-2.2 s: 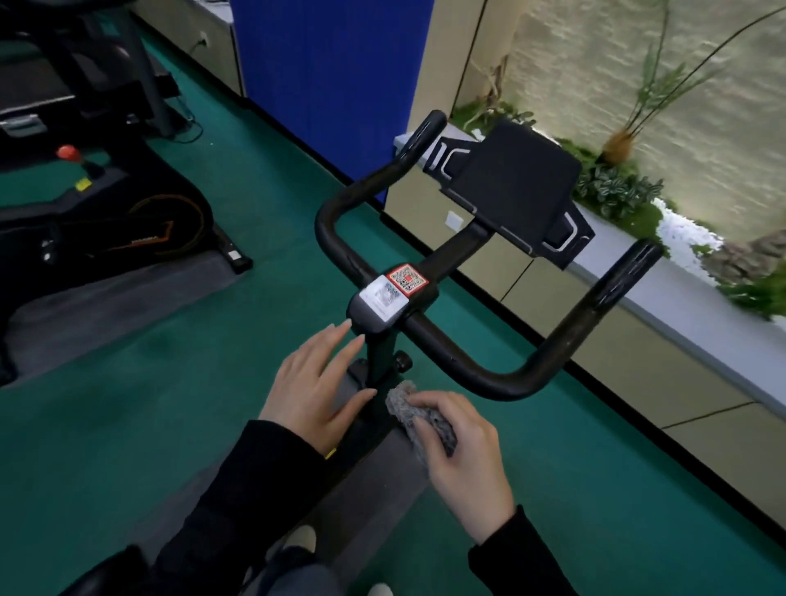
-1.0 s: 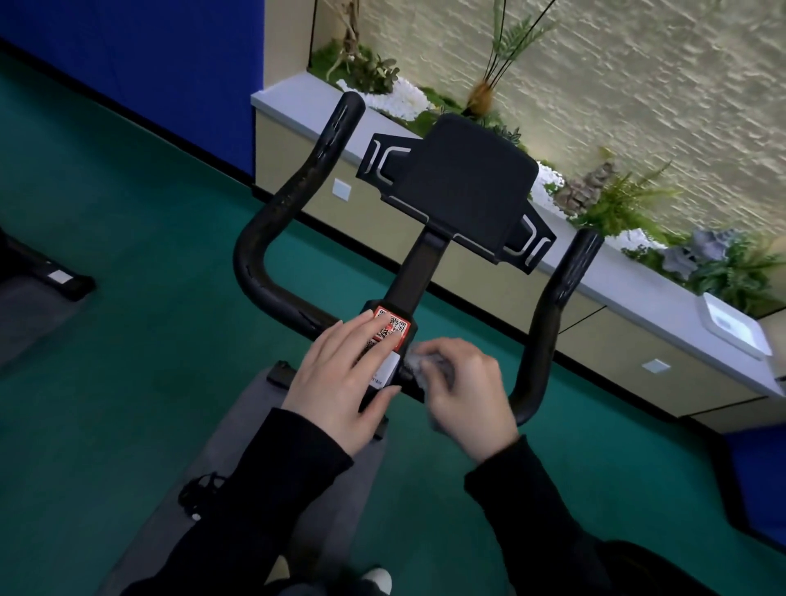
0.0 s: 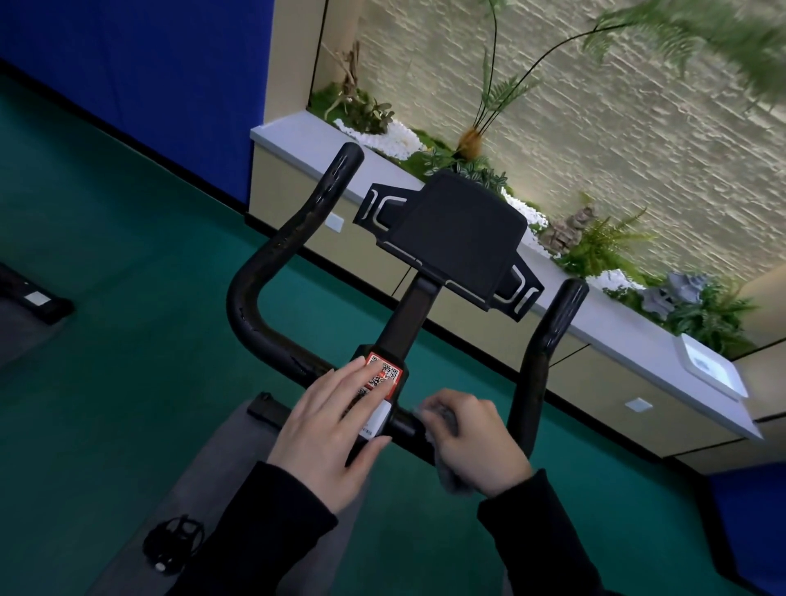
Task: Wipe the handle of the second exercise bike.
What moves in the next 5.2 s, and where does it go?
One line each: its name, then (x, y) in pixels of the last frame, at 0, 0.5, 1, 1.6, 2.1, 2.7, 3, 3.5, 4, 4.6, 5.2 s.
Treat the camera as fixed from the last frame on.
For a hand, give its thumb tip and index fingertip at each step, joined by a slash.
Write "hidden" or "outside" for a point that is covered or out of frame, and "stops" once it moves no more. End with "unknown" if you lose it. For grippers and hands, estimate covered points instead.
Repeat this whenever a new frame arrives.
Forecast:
grey cleaning cloth: (443, 440) (443, 437) (411, 530) (373, 479) (381, 491) (468, 504) (506, 500) (501, 485) (491, 446) (491, 434) (513, 427)
left hand: (387, 430)/(389, 379) (386, 432)/(387, 381) (384, 427)/(386, 382) (380, 428)/(389, 380) (399, 429)/(405, 396) (429, 448)/(424, 426) (430, 448)/(423, 426) (431, 446)/(424, 429) (429, 442)/(426, 428) (431, 441)/(427, 427) (435, 445)/(427, 429)
right hand: (423, 407)/(418, 410) (439, 448)/(434, 426) (408, 508)/(418, 483) (373, 458)/(359, 449) (384, 455)/(381, 450) (475, 476)/(485, 495) (503, 470)/(518, 491) (491, 463)/(523, 470) (474, 432)/(468, 422) (472, 435)/(467, 432) (503, 419)/(498, 419)

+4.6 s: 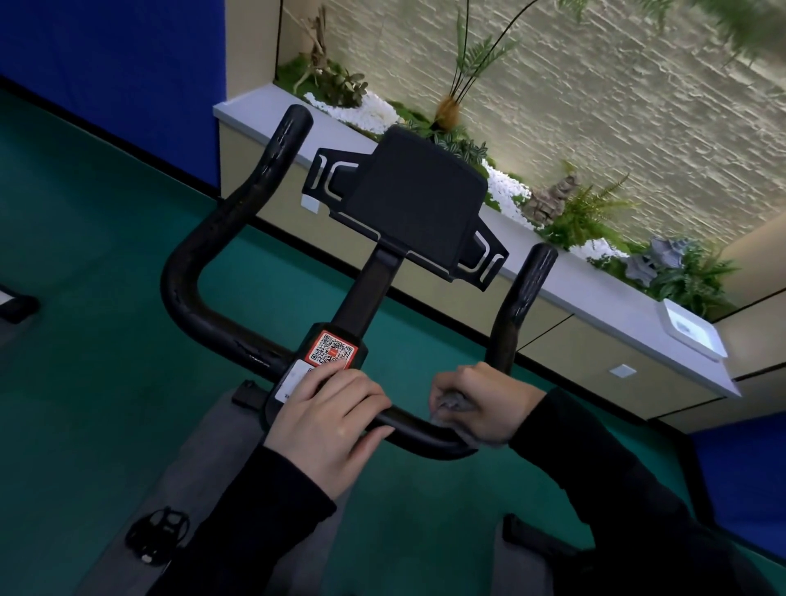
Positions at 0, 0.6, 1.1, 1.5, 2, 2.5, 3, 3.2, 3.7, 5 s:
grey cleaning cloth: (456, 408) (478, 400) (469, 425) (463, 444) (455, 467) (513, 423) (500, 359) (481, 379) (463, 362) (505, 404)
left hand: (389, 419)/(386, 405) (393, 423)/(386, 407) (429, 441)/(421, 424) (428, 441)/(423, 422) (442, 434)/(428, 420) (479, 430)/(457, 420) (491, 440)/(466, 423) (490, 440)/(467, 425) (494, 439)/(472, 428) (507, 420)/(480, 392)
right hand: (436, 411)/(431, 407) (468, 392)/(463, 392) unknown

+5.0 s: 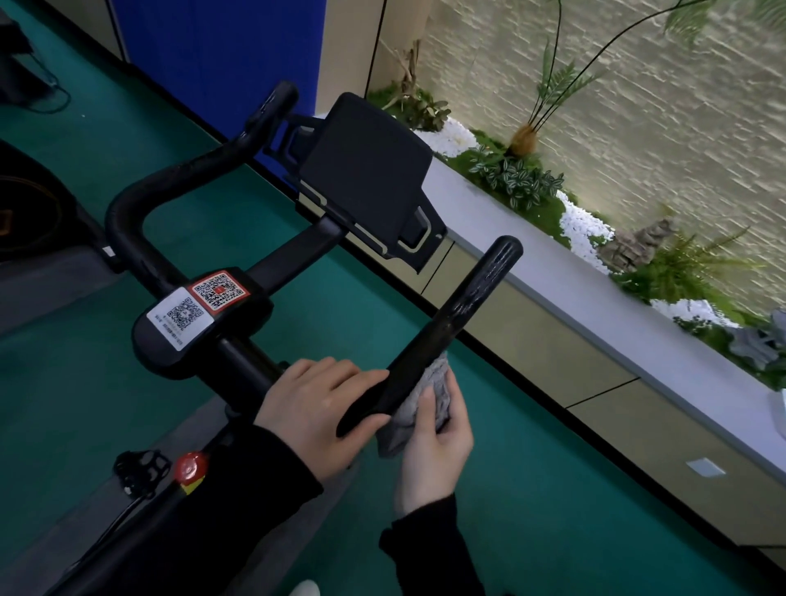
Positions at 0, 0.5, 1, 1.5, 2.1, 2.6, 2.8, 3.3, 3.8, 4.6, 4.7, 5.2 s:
grey cleaning cloth: (416, 406) (397, 417) (409, 407) (442, 388) (434, 338) (421, 323) (436, 302) (464, 312) (465, 321) (452, 364) (449, 369) (442, 370)
left hand: (387, 412)/(380, 380) (389, 411)/(382, 378) (384, 409)/(378, 379) (409, 383)/(386, 370) (404, 387)/(387, 374) (404, 398)/(387, 377) (408, 392)/(390, 375) (443, 357)/(421, 320) (437, 356)/(424, 329) stops
right hand: (428, 389)/(445, 367) (398, 386)/(399, 362) (408, 378)/(402, 356) (443, 375)/(452, 357) (430, 344)/(426, 323) (424, 319)/(410, 316) (445, 295)/(433, 293) (469, 320)/(464, 293) (465, 324)/(464, 304) (456, 341)/(465, 319) (451, 348)/(459, 325) (435, 344)/(442, 325)

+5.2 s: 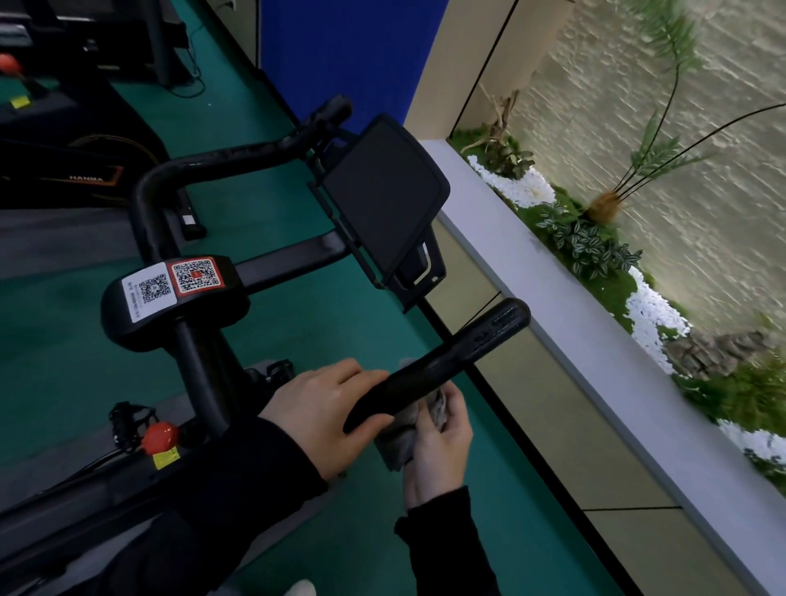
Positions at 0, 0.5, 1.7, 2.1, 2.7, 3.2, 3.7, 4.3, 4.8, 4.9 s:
grey cleaning cloth: (409, 426) (428, 428) (471, 332) (432, 342) (436, 333) (488, 313) (535, 326) (521, 341) (487, 369) (477, 378)
left hand: (394, 415)/(393, 375) (391, 415)/(391, 375) (395, 409)/(396, 362) (393, 403)/(394, 356) (393, 400)/(394, 355) (434, 387)/(426, 328) (442, 377)/(450, 318) stops
right hand: (412, 395)/(425, 376) (438, 402)/(452, 386) (466, 340)/(472, 312) (430, 338)/(419, 331) (425, 323)/(416, 321) (495, 326)/(483, 290) (528, 284)/(522, 274) (534, 308)/(527, 291) (487, 354)/(488, 315) (474, 360)/(475, 323)

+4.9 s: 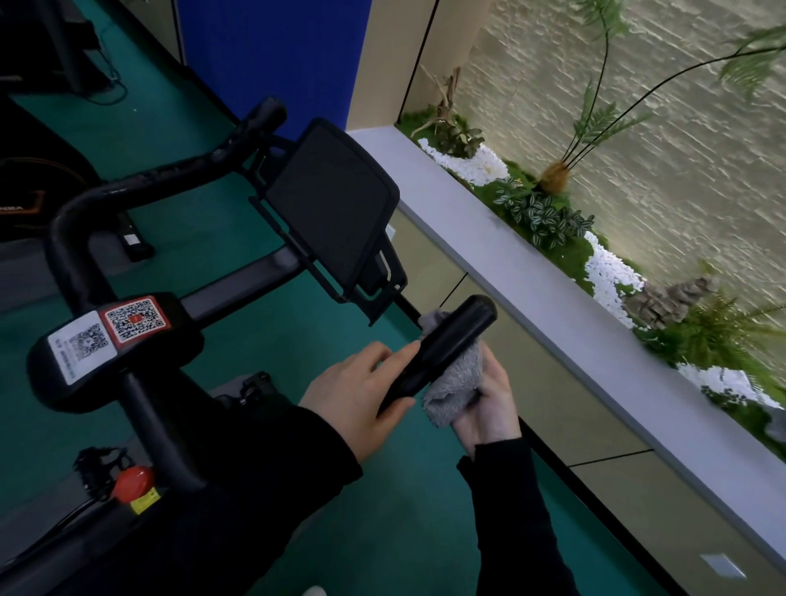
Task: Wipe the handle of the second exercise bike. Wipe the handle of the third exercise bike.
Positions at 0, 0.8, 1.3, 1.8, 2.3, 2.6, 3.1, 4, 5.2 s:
grey cleaning cloth: (453, 377) (414, 435) (433, 479) (460, 575) outside outside outside (658, 418) (514, 208)
left hand: (416, 388)/(417, 326) (416, 390)/(419, 329) (421, 397)/(417, 329) (425, 509)/(440, 452) outside outside outside/(589, 563) (542, 378)/(529, 354) (442, 224)/(423, 214)
right hand: (449, 360)/(444, 322) (409, 403)/(405, 371) (432, 453)/(434, 425) (460, 539)/(472, 514) outside outside outside (646, 410)/(657, 399) (506, 207)/(511, 194)

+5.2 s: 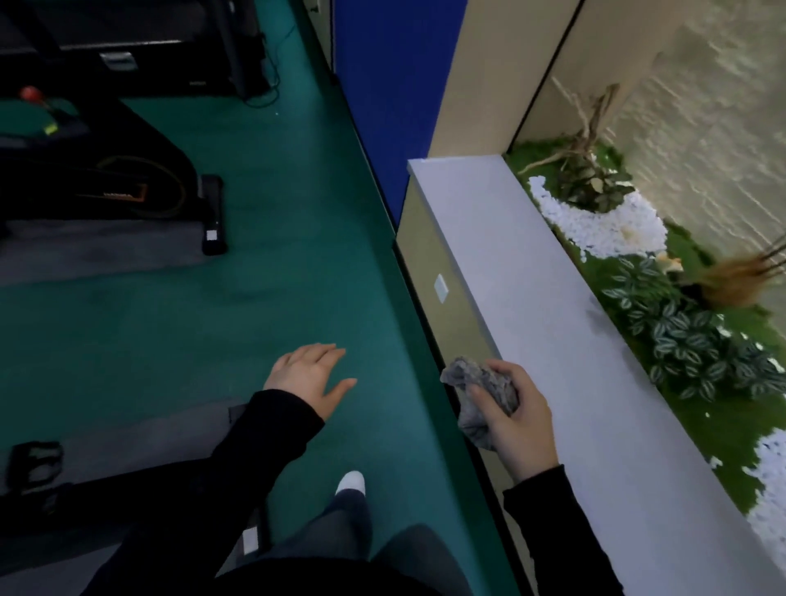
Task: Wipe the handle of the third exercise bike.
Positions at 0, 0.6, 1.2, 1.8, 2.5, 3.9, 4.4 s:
grey cleaning cloth: (479, 399) (363, 217) (298, 118) (168, 54) (6, 26) outside outside
left hand: (353, 372)/(343, 339) (271, 267)/(250, 253) (229, 179)/(202, 174) (114, 119)/(85, 120) (4, 100)/outside outside outside
right hand: (470, 388)/(480, 371) (354, 217)/(351, 200) (290, 122)/(285, 105) (163, 60)/(149, 39) (4, 33)/outside outside outside

